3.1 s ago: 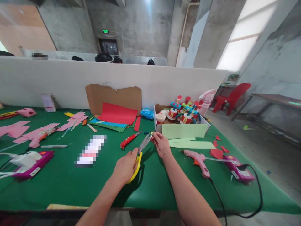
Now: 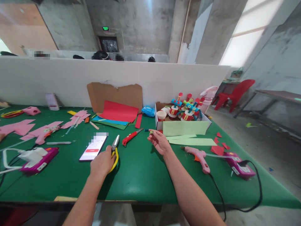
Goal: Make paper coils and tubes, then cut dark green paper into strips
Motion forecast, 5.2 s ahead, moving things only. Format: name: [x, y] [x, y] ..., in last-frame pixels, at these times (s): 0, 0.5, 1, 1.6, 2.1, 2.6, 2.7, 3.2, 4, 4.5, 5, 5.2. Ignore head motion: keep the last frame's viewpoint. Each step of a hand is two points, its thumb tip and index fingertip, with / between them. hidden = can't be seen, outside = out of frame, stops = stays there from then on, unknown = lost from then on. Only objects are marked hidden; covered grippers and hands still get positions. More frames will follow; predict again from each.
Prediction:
green paper coil: [151, 132] [152, 133] [150, 135] [150, 136] [148, 132] [149, 134] [149, 135] [147, 132] [167, 125] [148, 133] [148, 131] [147, 130]
left hand: [113, 153]/[111, 152] [142, 133]/[145, 132] [149, 136]/[152, 132] [149, 137]/[150, 134] [147, 133]/[147, 129] [148, 134]/[148, 131] [148, 134]/[148, 130] [149, 133]/[148, 136] [135, 126]/[135, 131] [148, 134]/[148, 131] [144, 130]/[144, 128] [141, 128]/[141, 127]
right hand: [152, 130]/[150, 130] [153, 129]/[151, 133] [151, 128]/[149, 135] [152, 128]/[149, 135] [154, 129]/[156, 133] [150, 132]/[148, 135] [149, 133]/[148, 135] [147, 133]/[148, 132] [169, 123]/[169, 127] [149, 132]/[148, 133] [149, 134]/[149, 131] [151, 133]/[151, 128]

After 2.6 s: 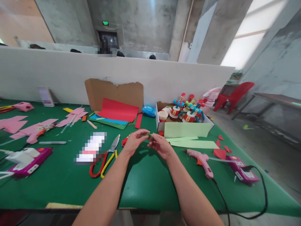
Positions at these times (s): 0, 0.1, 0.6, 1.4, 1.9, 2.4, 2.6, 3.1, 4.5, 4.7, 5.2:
green paper coil: [150, 136] [150, 136] [148, 134] [170, 127] [150, 134] [150, 132] [149, 131] [150, 135] stops
left hand: [149, 136]/[149, 132] [150, 136]/[150, 131] [151, 135]/[149, 137] [136, 127]/[135, 132] [150, 135]/[149, 132] [146, 131]/[145, 129] [143, 129]/[142, 127] [148, 135]/[147, 131] [144, 129]/[142, 130] [143, 129]/[142, 130] [147, 133]/[146, 129]
right hand: [152, 134]/[150, 136] [151, 135]/[150, 137] [149, 135]/[150, 134] [172, 125]/[171, 129] [150, 134]/[149, 134] [151, 136]/[150, 132] [153, 134]/[152, 129] [151, 133]/[148, 134] [153, 134]/[153, 131] [152, 135]/[153, 130] [150, 135]/[151, 134]

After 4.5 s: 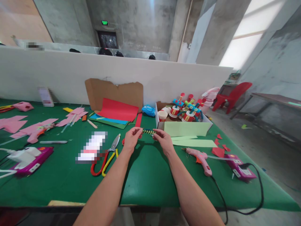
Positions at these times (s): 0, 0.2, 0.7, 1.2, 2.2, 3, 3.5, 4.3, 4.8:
green paper coil: [148, 132] [148, 132] [149, 133] [148, 133] [146, 134] [143, 139] stops
left hand: [144, 129]/[142, 129] [143, 128]/[142, 129] [147, 132]/[146, 128] [145, 129]/[143, 131] [139, 131]/[141, 130] [144, 156]/[148, 155] [145, 156]/[148, 155] [145, 157]/[149, 155] [155, 138]/[160, 133]
right hand: [153, 133]/[153, 130] [152, 134]/[153, 129] [151, 134]/[151, 133] [151, 134]/[151, 131] [156, 132]/[156, 131] [150, 135]/[149, 140] [154, 132]/[152, 138] [153, 132]/[151, 138] [169, 128]/[166, 127]

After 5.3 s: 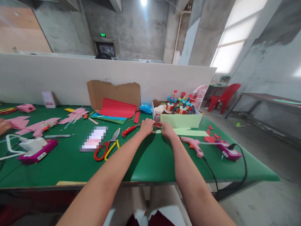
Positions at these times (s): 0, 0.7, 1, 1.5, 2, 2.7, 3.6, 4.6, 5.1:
narrow light green paper strip: [172, 130] [172, 130] [173, 131] [168, 130] [159, 148] [158, 152] [157, 152] [157, 163] [156, 163]
left hand: [154, 124]/[155, 125] [146, 129]/[147, 129] unknown
right hand: [163, 132]/[156, 124] [157, 123]/[153, 121] [154, 124]/[149, 121] [151, 123]/[146, 121] [151, 151]/[149, 150] [143, 156]/[142, 155] [145, 155]/[145, 157] [143, 164]/[143, 167] [146, 162]/[147, 165]

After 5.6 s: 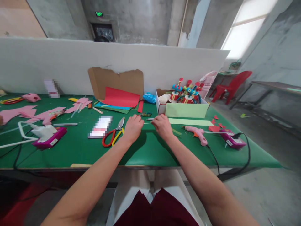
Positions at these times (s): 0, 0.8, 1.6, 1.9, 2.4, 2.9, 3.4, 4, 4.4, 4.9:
narrow light green paper strip: [155, 125] [155, 131] [154, 130] [154, 130] [153, 130] [153, 130] [157, 130] [153, 132] stops
left hand: [141, 124]/[142, 128] [143, 131]/[144, 133] [144, 131]/[142, 132] [144, 129]/[142, 131] [144, 129]/[142, 131] [145, 129]/[148, 130] [146, 132]/[147, 135] [140, 132]/[141, 136] [143, 133]/[149, 132] [143, 134]/[148, 132]
right hand: [152, 123]/[151, 126] [151, 131]/[151, 132] [152, 131]/[153, 132] [152, 129]/[154, 131] [152, 130]/[154, 131] [152, 130]/[154, 131] [164, 130]/[163, 131] [164, 131]/[163, 133] [168, 132]/[167, 132] [169, 133]/[169, 133]

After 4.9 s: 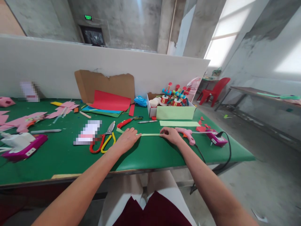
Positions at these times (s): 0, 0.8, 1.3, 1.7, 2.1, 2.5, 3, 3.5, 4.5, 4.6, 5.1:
narrow light green paper strip: [145, 135] [145, 134] [144, 135] [142, 135] [142, 134] [142, 134] [142, 134] [142, 135] [139, 123] [140, 124] [142, 125]
left hand: [134, 137]/[140, 135] [135, 136]/[142, 134] [134, 136]/[142, 134] [136, 136]/[141, 136] [135, 136]/[142, 135] [135, 136]/[142, 135] [136, 140]/[143, 137] [135, 139]/[143, 137] [136, 126]/[137, 126] [138, 127]/[138, 126] [144, 129]/[141, 134]
right hand: [160, 135]/[160, 135] [159, 134]/[160, 135] [162, 131]/[162, 130] [139, 150]/[141, 136] [140, 149]/[144, 136] [140, 149]/[144, 136] [139, 150]/[143, 136] [149, 147]/[150, 135] [138, 121]/[134, 122] [141, 118]/[135, 118] [145, 115]/[140, 116]

